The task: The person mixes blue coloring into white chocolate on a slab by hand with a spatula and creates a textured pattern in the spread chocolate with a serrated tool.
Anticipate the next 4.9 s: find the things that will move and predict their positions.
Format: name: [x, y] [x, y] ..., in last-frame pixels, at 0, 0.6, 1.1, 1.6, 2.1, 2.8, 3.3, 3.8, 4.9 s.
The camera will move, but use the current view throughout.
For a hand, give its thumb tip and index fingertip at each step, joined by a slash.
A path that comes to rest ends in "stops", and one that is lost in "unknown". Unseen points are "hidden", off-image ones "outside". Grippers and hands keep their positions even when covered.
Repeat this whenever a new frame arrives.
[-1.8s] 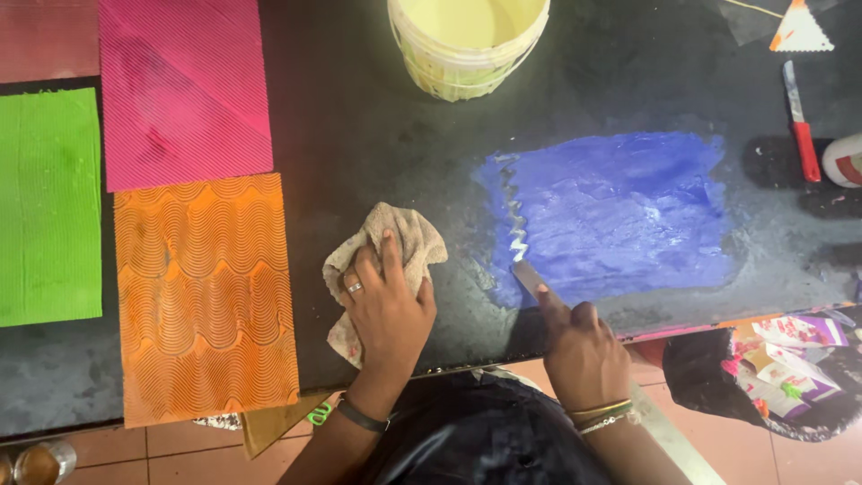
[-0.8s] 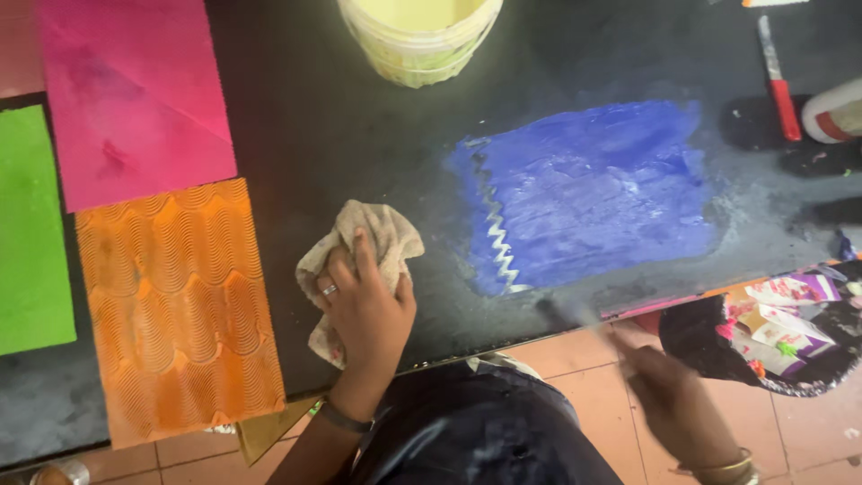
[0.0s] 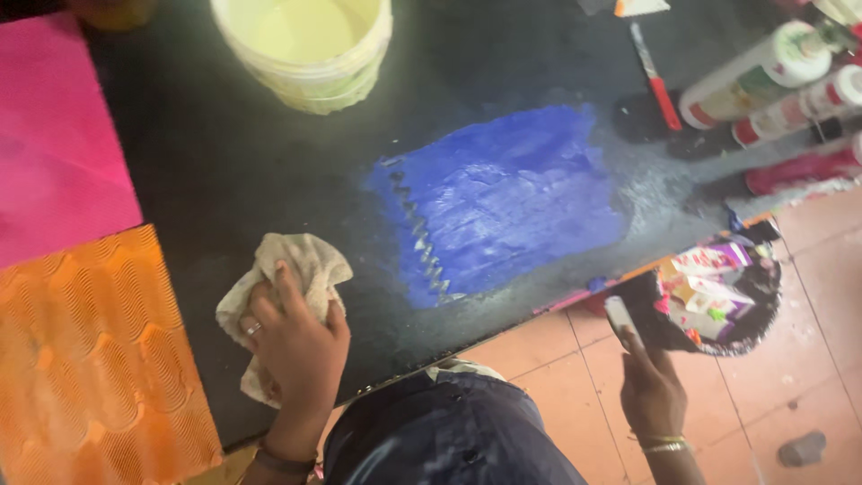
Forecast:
long steel ruler: [653, 379] [556, 255] [533, 222] [544, 244] [555, 278] [583, 314] [589, 348] [598, 376] [648, 354]
right hand: [626, 357]/[625, 327] [493, 217]/[460, 190] [464, 183]/[446, 167] [475, 207]/[451, 185] [489, 242]/[461, 215] [506, 277]/[477, 255] [513, 312]/[481, 283] [528, 332]/[501, 306] [588, 308]/[568, 275]

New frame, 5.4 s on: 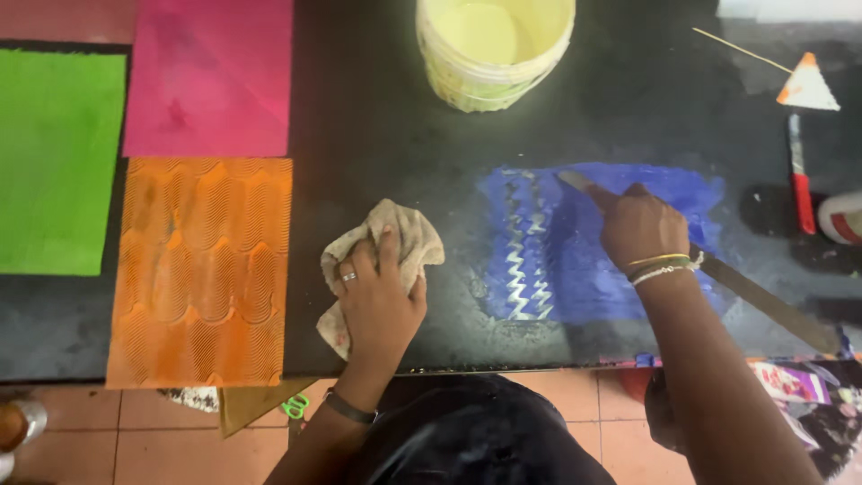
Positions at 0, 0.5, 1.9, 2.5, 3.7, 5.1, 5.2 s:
long steel ruler: [700, 260] [701, 250] [709, 352] [721, 411] [646, 455] [713, 256] [710, 256]
right hand: [613, 209]/[588, 186] [609, 205]/[587, 187] [623, 295]/[593, 272] [630, 349]/[603, 321] [624, 414]/[631, 388] [638, 203]/[617, 182] [636, 205]/[616, 183]

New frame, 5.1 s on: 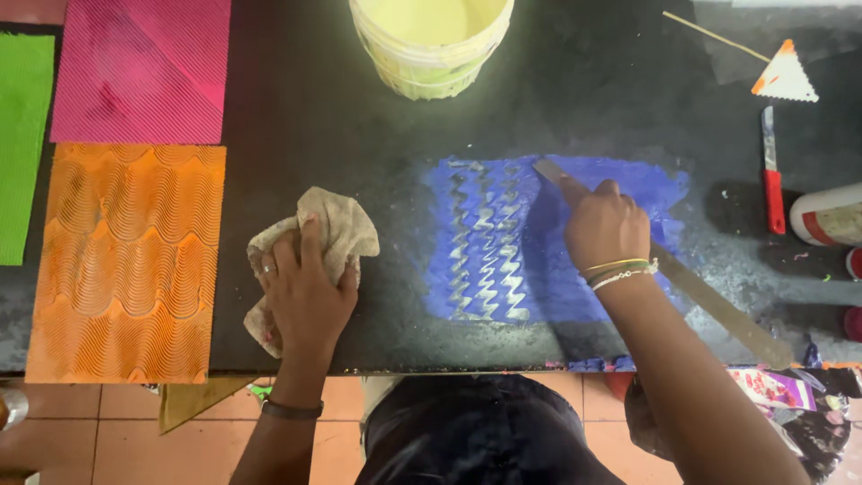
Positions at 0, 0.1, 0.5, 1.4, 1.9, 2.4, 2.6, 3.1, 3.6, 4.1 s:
long steel ruler: [659, 261] [656, 261] [654, 276] [650, 341] [646, 382] [650, 422] [652, 442] [660, 484] [593, 456] [583, 454]
right hand: [585, 203]/[566, 180] [583, 205]/[565, 182] [581, 223]/[561, 196] [585, 281]/[562, 250] [576, 322]/[560, 286] [577, 361]/[567, 316] [577, 372]/[564, 329] [626, 396]/[631, 367] [586, 411]/[602, 387] [595, 400]/[579, 400]

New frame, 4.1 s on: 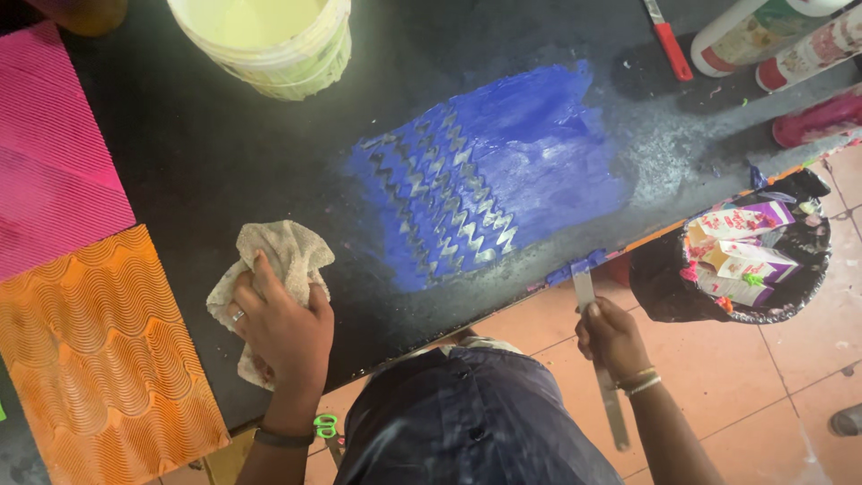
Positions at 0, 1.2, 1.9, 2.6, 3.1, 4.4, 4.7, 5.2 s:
long steel ruler: [601, 356] [605, 157] [620, 183] [643, 226] [665, 267] [630, 335] [653, 343] [683, 342]
right hand: [593, 305]/[580, 311] [520, 126]/[500, 114] [531, 158]/[508, 146] [563, 201]/[532, 185] [572, 244]/[542, 214] [610, 296]/[615, 271] [628, 304]/[622, 295] [667, 304]/[648, 316]

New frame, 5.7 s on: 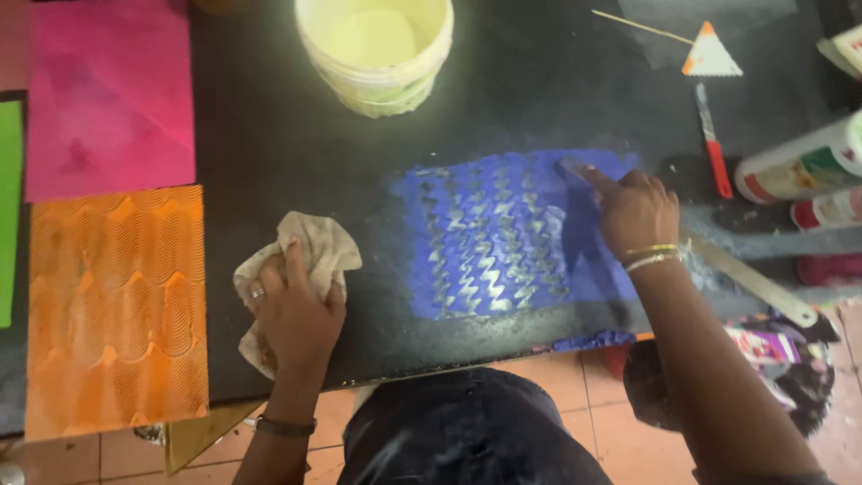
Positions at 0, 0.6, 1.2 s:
long steel ruler: [684, 238] [677, 256] [689, 285]
right hand: [607, 197]/[590, 171] [593, 204]/[578, 186] [601, 228]/[583, 211]

